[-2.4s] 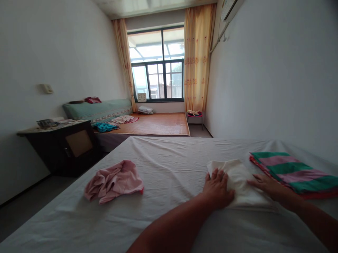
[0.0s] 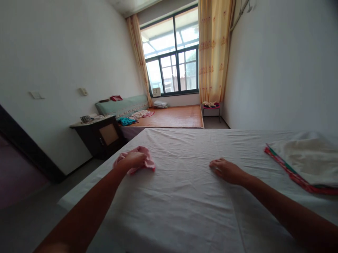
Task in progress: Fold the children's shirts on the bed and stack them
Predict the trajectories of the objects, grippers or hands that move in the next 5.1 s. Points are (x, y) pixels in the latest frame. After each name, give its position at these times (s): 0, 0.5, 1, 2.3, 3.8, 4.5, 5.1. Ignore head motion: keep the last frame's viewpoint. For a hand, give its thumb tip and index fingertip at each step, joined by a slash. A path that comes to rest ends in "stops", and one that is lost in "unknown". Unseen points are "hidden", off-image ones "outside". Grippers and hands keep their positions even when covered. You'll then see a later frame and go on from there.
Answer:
pink T-shirt with red collar: (156, 162) (192, 166) (189, 168) (198, 158) (202, 167) (206, 170) (208, 169)
right hand: (215, 170)/(209, 168) (219, 163)/(217, 149) (229, 154)/(226, 149) unknown

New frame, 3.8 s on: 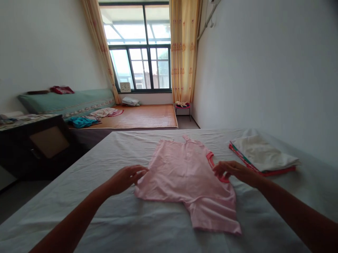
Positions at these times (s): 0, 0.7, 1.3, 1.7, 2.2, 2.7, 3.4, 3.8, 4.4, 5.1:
pink T-shirt with red collar: (185, 176) (186, 174) (188, 173) (188, 172) (189, 172) (190, 172) (188, 171) (187, 153) (190, 163) (187, 159)
left hand: (146, 176)/(151, 173) (157, 156)/(160, 153) (158, 155)/(161, 153) (160, 152)/(161, 152) (168, 140)/(169, 140) (162, 152)/(165, 149) (149, 182)/(151, 183) (159, 149)/(157, 148) (159, 165)/(161, 165) (195, 171)/(198, 169)
right hand: (219, 165)/(214, 173) (217, 148)/(213, 145) (215, 146)/(213, 146) (210, 144)/(210, 143) (213, 144)/(207, 142) (219, 149)/(211, 144) (234, 186)/(231, 189) (220, 153)/(218, 155) (230, 171)/(228, 173) (220, 163)/(212, 162)

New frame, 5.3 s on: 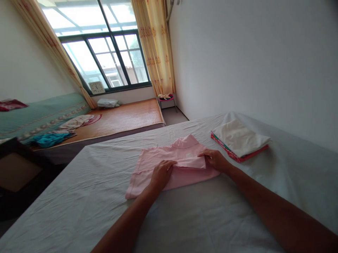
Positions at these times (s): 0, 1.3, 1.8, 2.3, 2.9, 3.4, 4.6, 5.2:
pink T-shirt with red collar: (174, 165) (175, 168) (171, 168) (172, 172) (177, 172) (174, 168) (180, 173) (186, 172)
left hand: (172, 169)/(178, 165) (143, 166)/(141, 158) (139, 163)/(138, 156) (140, 162)/(144, 150) (151, 165)/(164, 158) (136, 158)/(140, 154) (182, 181)/(185, 173) (180, 183)/(189, 180)
right hand: (206, 157)/(198, 157) (193, 151)/(193, 147) (189, 143)/(189, 144) (193, 162)/(189, 164) (201, 167)/(197, 169) (201, 140)/(197, 139) unknown

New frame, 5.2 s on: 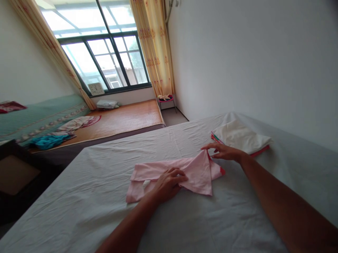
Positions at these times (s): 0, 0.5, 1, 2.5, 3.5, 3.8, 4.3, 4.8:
pink T-shirt with red collar: (187, 174) (187, 171) (186, 172) (179, 174) (172, 177) (169, 178) (176, 176) (205, 168)
left hand: (182, 185)/(191, 181) (182, 176)/(189, 171) (182, 175)/(189, 171) (172, 164)/(177, 159) (156, 177)/(158, 168) (135, 180)/(135, 175) (143, 172)/(144, 170) (204, 155)/(201, 151)
right hand: (212, 157)/(202, 150) (205, 151)/(200, 148) (211, 163)/(204, 163) (205, 158)/(207, 156) (187, 177)/(179, 166) (187, 177)/(179, 167) (205, 152)/(200, 150) (217, 147)/(212, 144)

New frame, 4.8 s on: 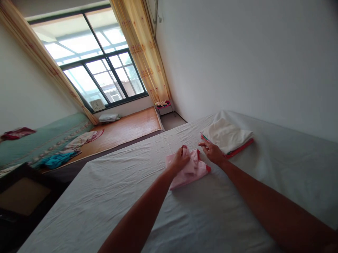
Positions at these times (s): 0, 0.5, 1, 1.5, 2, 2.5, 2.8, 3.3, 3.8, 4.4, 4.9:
pink T-shirt with red collar: (190, 169) (184, 169) (184, 169) (184, 170) (222, 132) (220, 131) (220, 131) (224, 132) (221, 133) (137, 168) (68, 241)
white shirt: (227, 135) (227, 135) (227, 135) (227, 135) (227, 135) (227, 135) (227, 135) (221, 148) (216, 148) (142, 189) (85, 232)
green and pink striped shirt: (207, 141) (207, 141) (207, 141) (207, 141) (207, 141) (207, 141) (207, 141) (214, 143) (214, 150) (143, 190) (92, 218)
coral red printed shirt: (235, 151) (235, 151) (235, 151) (235, 151) (235, 151) (235, 151) (235, 151) (226, 155) (225, 154) (152, 183) (109, 220)
orange-brown shirt: hidden hidden hidden hidden hidden hidden hidden hidden hidden (134, 180) (92, 213)
left hand: (190, 156)/(188, 153) (178, 174)/(178, 162) (177, 176)/(177, 165) (172, 173)/(172, 163) (170, 171)/(169, 163) (172, 173)/(172, 166) (172, 173)/(173, 166) (172, 172)/(173, 165) (172, 173)/(174, 166) (132, 173)/(135, 165) unknown
right hand: (203, 147)/(198, 145) (183, 173)/(178, 162) (193, 158)/(193, 148) (188, 165)/(186, 163) (228, 134)/(235, 128) (217, 134)/(217, 128) (230, 130)/(228, 125) (238, 132)/(246, 135) (236, 130)/(236, 129) (135, 157)/(134, 153) (111, 189)/(109, 191)

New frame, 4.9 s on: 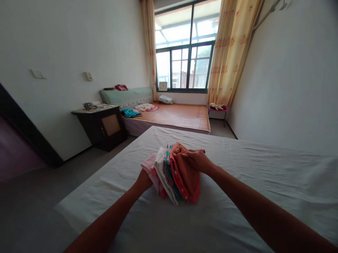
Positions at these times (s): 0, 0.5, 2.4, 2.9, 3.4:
pink T-shirt with red collar: (152, 171) hidden (156, 156) hidden hidden
white shirt: (164, 174) (156, 192) (165, 191) (154, 176) (149, 139)
green and pink striped shirt: (171, 169) (161, 189) hidden (116, 183) (119, 193)
coral red printed shirt: (180, 179) (171, 174) stops
orange-brown shirt: (187, 169) (194, 135) (199, 161) stops
right hand: (187, 157)/(184, 158) (205, 124)/(200, 122) (163, 168)/(161, 170) (161, 154)/(163, 154) (165, 95)/(166, 98)

